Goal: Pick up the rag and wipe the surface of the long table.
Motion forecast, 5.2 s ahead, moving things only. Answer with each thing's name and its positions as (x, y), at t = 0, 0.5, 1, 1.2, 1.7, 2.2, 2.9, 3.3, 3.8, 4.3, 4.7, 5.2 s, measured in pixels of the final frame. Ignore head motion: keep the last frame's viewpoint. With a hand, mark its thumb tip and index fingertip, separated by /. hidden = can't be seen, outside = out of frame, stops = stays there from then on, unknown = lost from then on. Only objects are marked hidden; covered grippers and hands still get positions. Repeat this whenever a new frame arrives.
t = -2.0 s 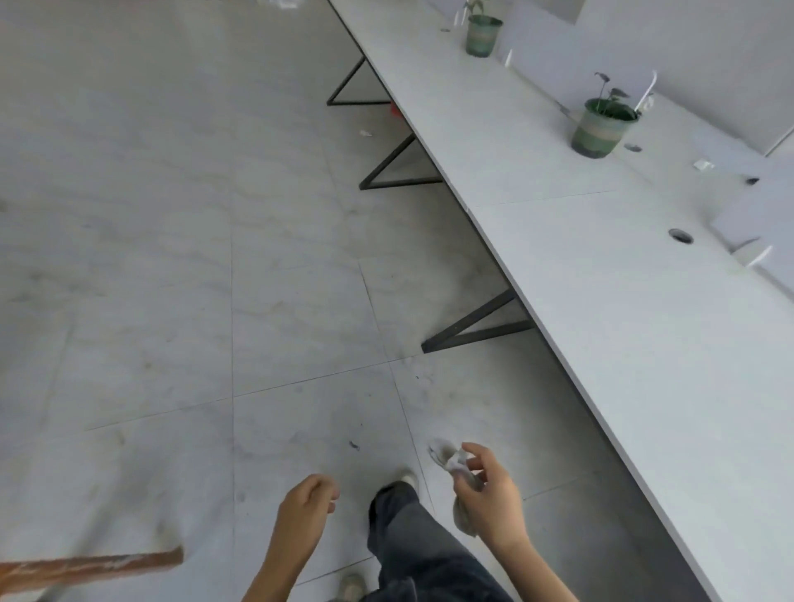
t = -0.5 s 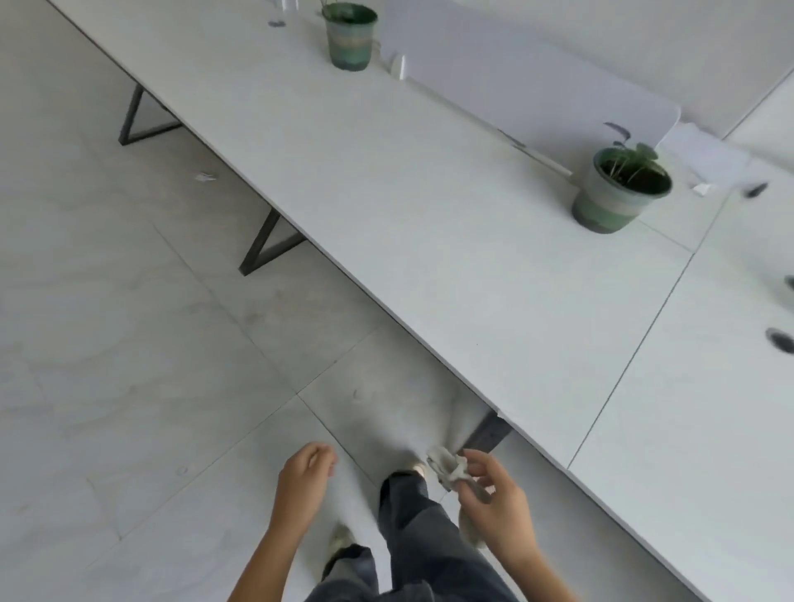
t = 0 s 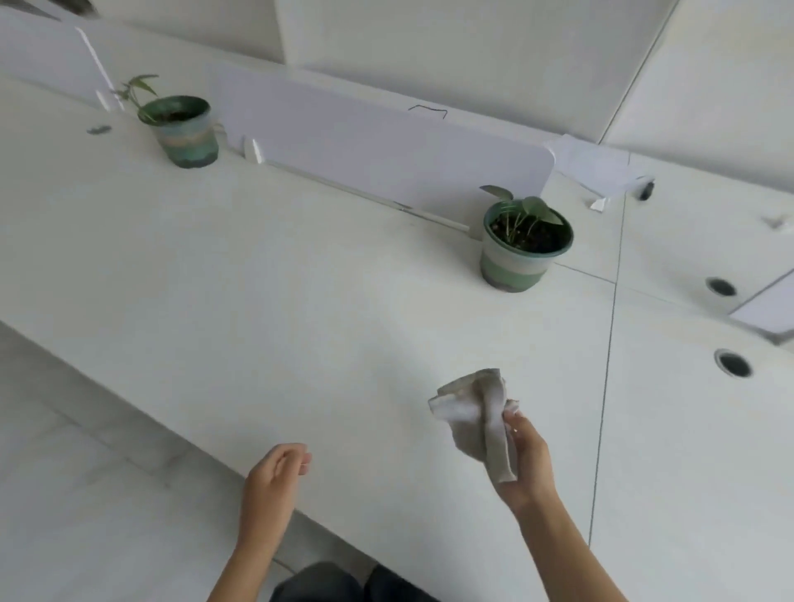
grey cloth rag: (478, 420) (542, 334) (531, 309) (438, 307) (458, 318) (446, 346) (465, 473) (464, 501) outside outside outside outside
left hand: (301, 447)/(317, 452) (376, 340)/(371, 337) (376, 340)/(370, 320) (376, 340)/(371, 318) (376, 340)/(373, 319) (380, 344)/(376, 337) (369, 337)/(372, 328) (326, 406)/(330, 388) outside outside outside outside
right hand: (498, 397)/(480, 426) (523, 340)/(541, 325) (508, 315)/(521, 299) (418, 326)/(424, 314) (434, 327)/(452, 317) (415, 359)/(429, 354) (461, 491)/(479, 466) (458, 523)/(469, 497) outside outside outside outside

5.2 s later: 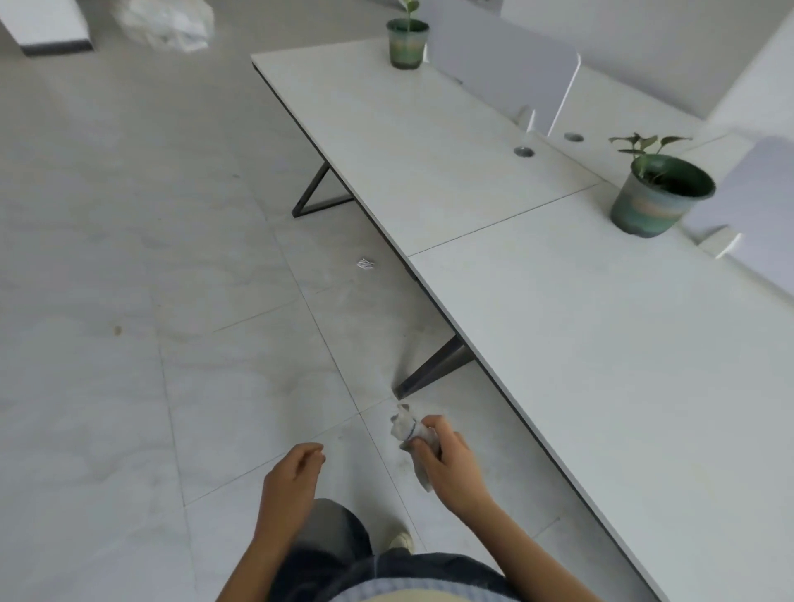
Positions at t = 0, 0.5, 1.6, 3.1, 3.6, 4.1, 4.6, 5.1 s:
grey cloth rag: (414, 438) (415, 299) (565, 247) (566, 235) (587, 293) (505, 274) (452, 270) (350, 275)
left hand: (318, 454)/(327, 450) (338, 268)/(344, 274) (487, 227)/(479, 228) (491, 231)/(481, 228) (492, 229)/(483, 231) (490, 226)/(487, 222) (420, 216)/(426, 208) (292, 258)/(299, 261)
right hand: (414, 436)/(414, 432) (413, 299)/(414, 298) (530, 239)/(554, 250) (541, 233)/(542, 243) (578, 291)/(579, 303) (504, 278)/(514, 273) (452, 276)/(463, 266) (350, 279)/(356, 271)

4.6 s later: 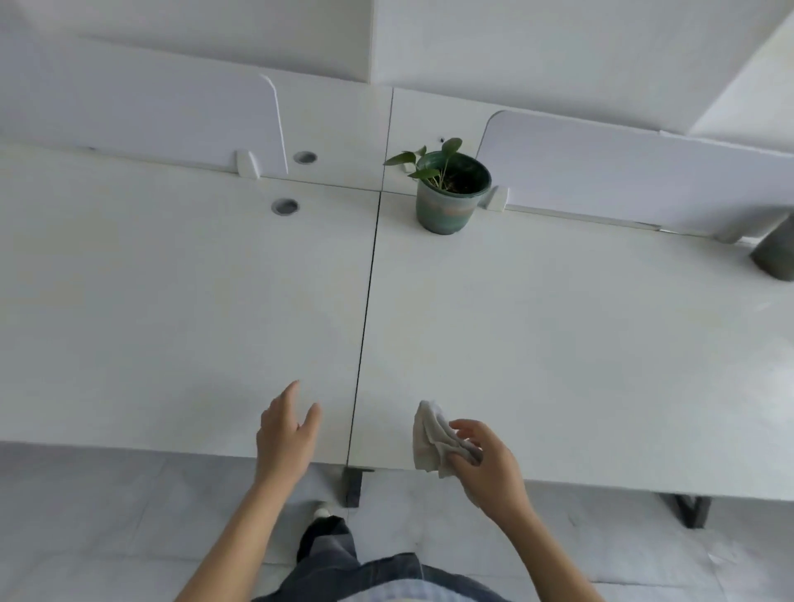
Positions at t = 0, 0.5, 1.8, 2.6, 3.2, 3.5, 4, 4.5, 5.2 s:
grey cloth rag: (439, 442) (335, 588) outside outside outside outside outside outside outside
left hand: (314, 404)/(299, 380) outside outside outside outside outside outside outside outside
right hand: (445, 448)/(446, 428) (345, 595)/(332, 570) outside outside outside outside outside outside outside

